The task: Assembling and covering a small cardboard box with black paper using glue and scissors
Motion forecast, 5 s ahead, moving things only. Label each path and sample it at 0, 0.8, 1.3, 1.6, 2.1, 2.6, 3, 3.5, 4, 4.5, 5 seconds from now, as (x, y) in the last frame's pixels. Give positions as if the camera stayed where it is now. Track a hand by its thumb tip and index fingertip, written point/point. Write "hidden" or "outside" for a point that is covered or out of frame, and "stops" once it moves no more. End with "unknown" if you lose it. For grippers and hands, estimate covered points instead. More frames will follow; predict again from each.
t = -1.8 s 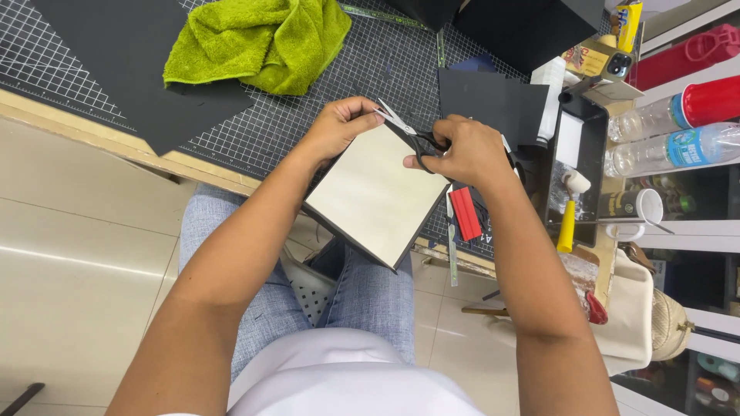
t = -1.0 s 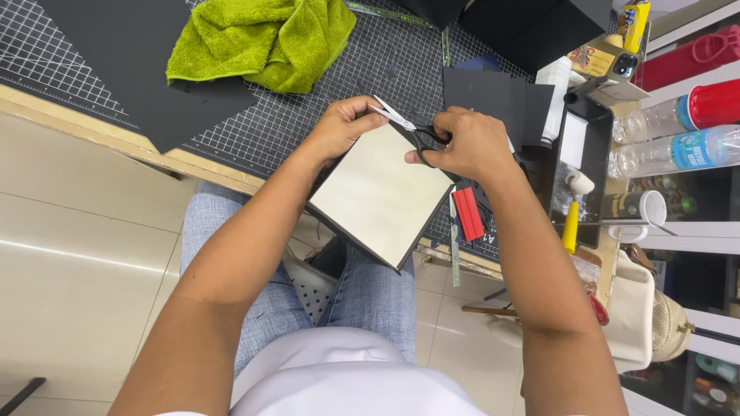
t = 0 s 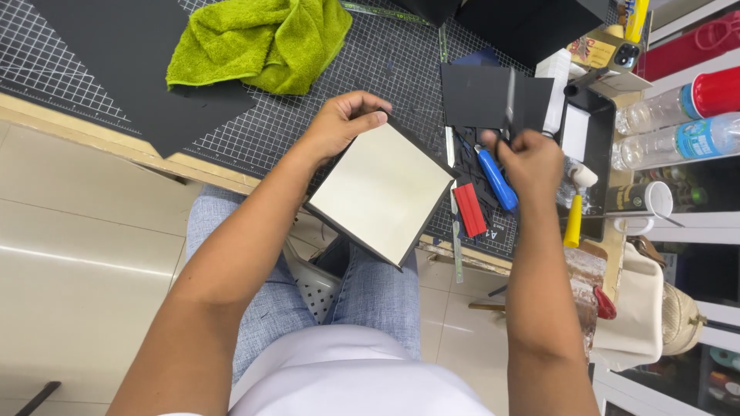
black-handled scissors: (509, 118) (512, 158) stops
yellow-handled glue roller: (577, 202) (577, 202) (577, 202) (583, 201) (594, 181) (586, 168) (594, 204) (597, 201) (595, 189) (599, 200) (614, 212)
white bone folder: (519, 172) (530, 201) (536, 195) (528, 210) stops
left hand: (387, 118)/(389, 101) (411, 204)/(433, 152) (446, 216)/(453, 198) (449, 172)/(467, 124) (439, 146)/(454, 128) (445, 144)/(457, 124) (447, 140)/(459, 130) (449, 141)/(462, 130) (442, 140)/(456, 123) (436, 135)/(446, 118) (443, 129)/(453, 121)
right hand: (481, 145)/(507, 162) (497, 209)/(500, 204) (540, 196)/(546, 189) (573, 222)/(592, 211) (596, 194)/(604, 183) (586, 179)/(595, 169) (599, 211)/(602, 203) (601, 213)/(604, 204) (599, 202)/(600, 192) (604, 209)/(607, 199) (616, 232)/(622, 213)

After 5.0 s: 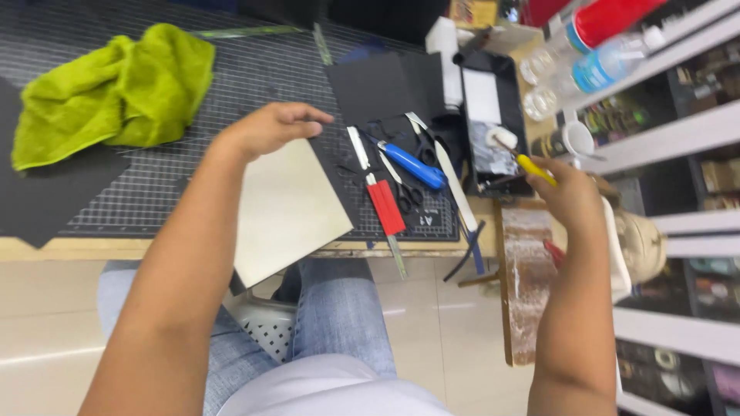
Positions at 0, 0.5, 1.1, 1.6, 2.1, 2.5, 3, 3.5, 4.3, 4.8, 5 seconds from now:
yellow-handled glue roller: (524, 162) (372, 208) (345, 169) (335, 150) (342, 142) (340, 160) (354, 187) (384, 204) (408, 222) (412, 224) (399, 219)
left hand: (319, 130)/(330, 118) (306, 114)/(319, 106) (293, 81)/(300, 87) (289, 82)/(296, 90) (288, 82)/(294, 89) (289, 82)/(296, 88) (292, 81)/(299, 81) (291, 83)/(300, 83) (294, 82)/(301, 81) stops
right hand: (529, 182)/(531, 162) (393, 235)/(383, 212) (364, 194)/(357, 168) (353, 175)/(347, 150) (356, 173)/(352, 145) (359, 194)/(352, 166) (371, 220)/(370, 189) (401, 239)/(400, 206) (426, 255)/(423, 225) (429, 255)/(426, 225) (416, 247)/(413, 219)

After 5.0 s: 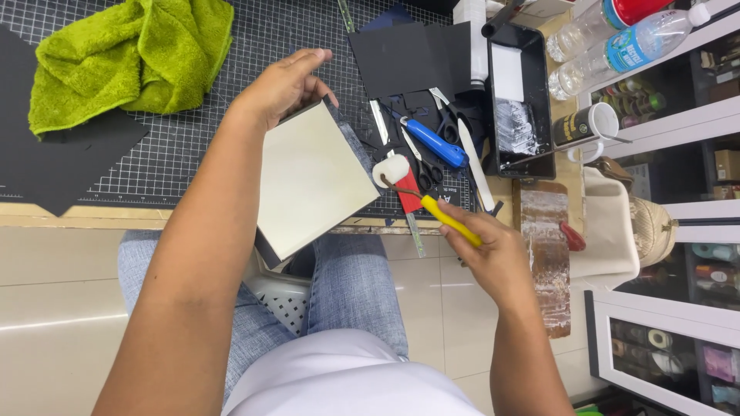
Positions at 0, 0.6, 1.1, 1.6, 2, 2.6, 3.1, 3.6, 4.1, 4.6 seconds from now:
black cardboard box with cream interior: (310, 179) (310, 178) (309, 179) (309, 178) (302, 178) (302, 178) (295, 178) (263, 151) stops
yellow-handled glue roller: (429, 203) (432, 207) (437, 208) (437, 211) (538, 155) (523, 156) stops
red plastic squeegee: (407, 188) (407, 188) (407, 188) (407, 188) (407, 188) (407, 188) (404, 171) (410, 171) (367, 167) (380, 131)
left hand: (321, 53)/(334, 55) (321, 54)/(331, 54) (321, 55)/(331, 54) (322, 54)/(333, 54) (293, 19)/(308, 15) (183, 85)/(185, 51) (327, 249)/(343, 205) (377, 149)/(324, 131) (334, 180)/(318, 137) (343, 156)/(319, 134)
right hand: (445, 232)/(443, 204) (451, 235)/(449, 205) (454, 235)/(451, 205) (457, 241)/(455, 211) (535, 174)/(545, 159) (439, 180)/(444, 166) (400, 183)/(415, 168) (415, 180)/(418, 166) (369, 173)/(376, 146) (378, 139)/(390, 109)

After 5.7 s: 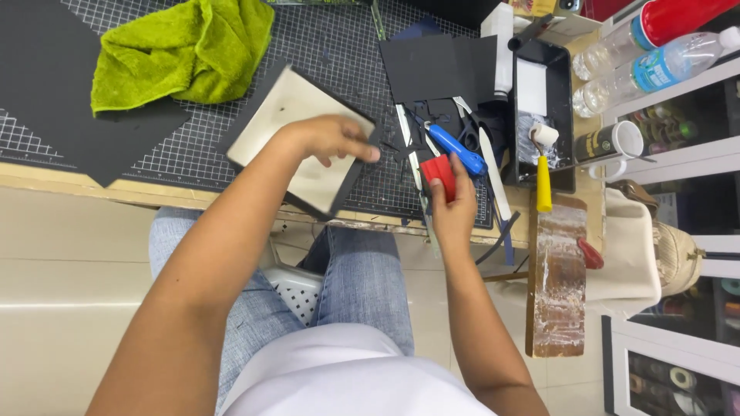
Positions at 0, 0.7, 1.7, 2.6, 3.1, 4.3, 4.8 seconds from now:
black cardboard box with cream interior: (301, 141) (299, 111) (299, 114) (301, 121) (300, 115) stops
left hand: (376, 155)/(362, 143) (333, 178)/(339, 171) (341, 170)/(338, 168) (323, 171)/(308, 181) (306, 168)/(284, 181) (265, 174)/(247, 176) (269, 173)/(249, 130)
right hand: (430, 182)/(449, 156) (361, 138)/(367, 119) (356, 171)/(342, 171) (360, 171)/(341, 165) (328, 168)/(320, 167) (281, 169)/(269, 171) (283, 171)/(291, 169)

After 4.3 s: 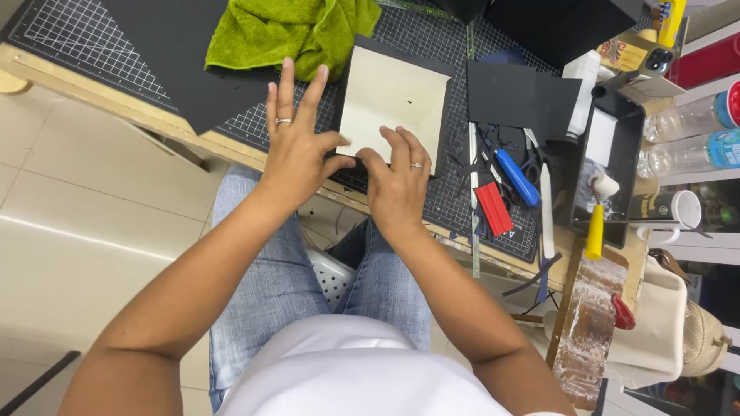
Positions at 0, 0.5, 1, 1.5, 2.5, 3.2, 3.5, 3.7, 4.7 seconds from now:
black cardboard box with cream interior: (393, 113) (395, 113) (427, 122) (431, 123) (438, 126) (419, 128) (420, 129) (421, 127) (421, 114)
green cloth: (291, 32) (291, 32) (299, 32) (312, 29) (362, 67) stops
white bone folder: (547, 211) (547, 211) (547, 211) (547, 211) (543, 202) (402, 210) (479, 178) (521, 144) (500, 156)
left hand: (356, 161)/(340, 159) (357, 160)/(350, 117) (284, 56)/(292, 27) (268, 60)/outside (437, 83)/(458, 37) (378, 79)/(387, 74) (379, 81)/(388, 74) (378, 83)/(386, 77) (373, 74)/(382, 70)
right hand: (373, 159)/(361, 159) (372, 162)/(379, 161) (384, 144)/(393, 132) (372, 155)/(380, 135) (544, 220)/(550, 219) (437, 233)/(427, 211) (486, 194)/(492, 173) (522, 179)/(531, 153) (480, 186)/(502, 161)

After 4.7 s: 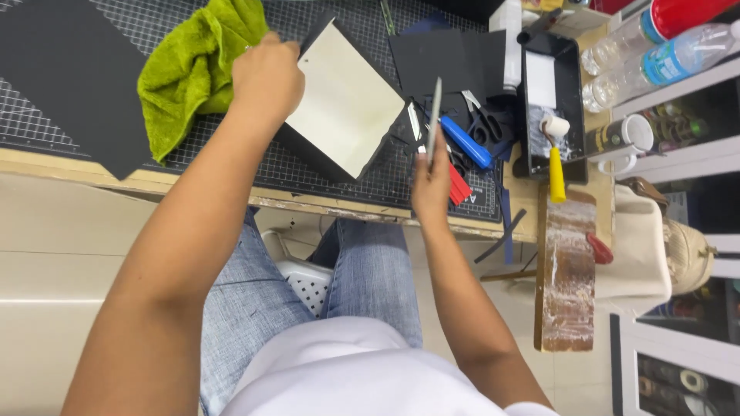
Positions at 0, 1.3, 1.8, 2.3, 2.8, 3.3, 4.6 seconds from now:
black cardboard box with cream interior: (340, 102) (334, 113) (333, 112) (332, 113) (333, 115) (330, 110) (329, 116)
white bone folder: (434, 125) (378, 167) (339, 205) (373, 167) (330, 205) (365, 166) (380, 162)
left hand: (281, 73)/(292, 67) (363, 104)/(362, 72) stops
right hand: (420, 160)/(436, 130) (383, 190)/(378, 168) (360, 215)/(350, 191) (376, 192)/(371, 166) (346, 209)/(338, 189) (368, 189)/(362, 160) (389, 170)/(385, 153)

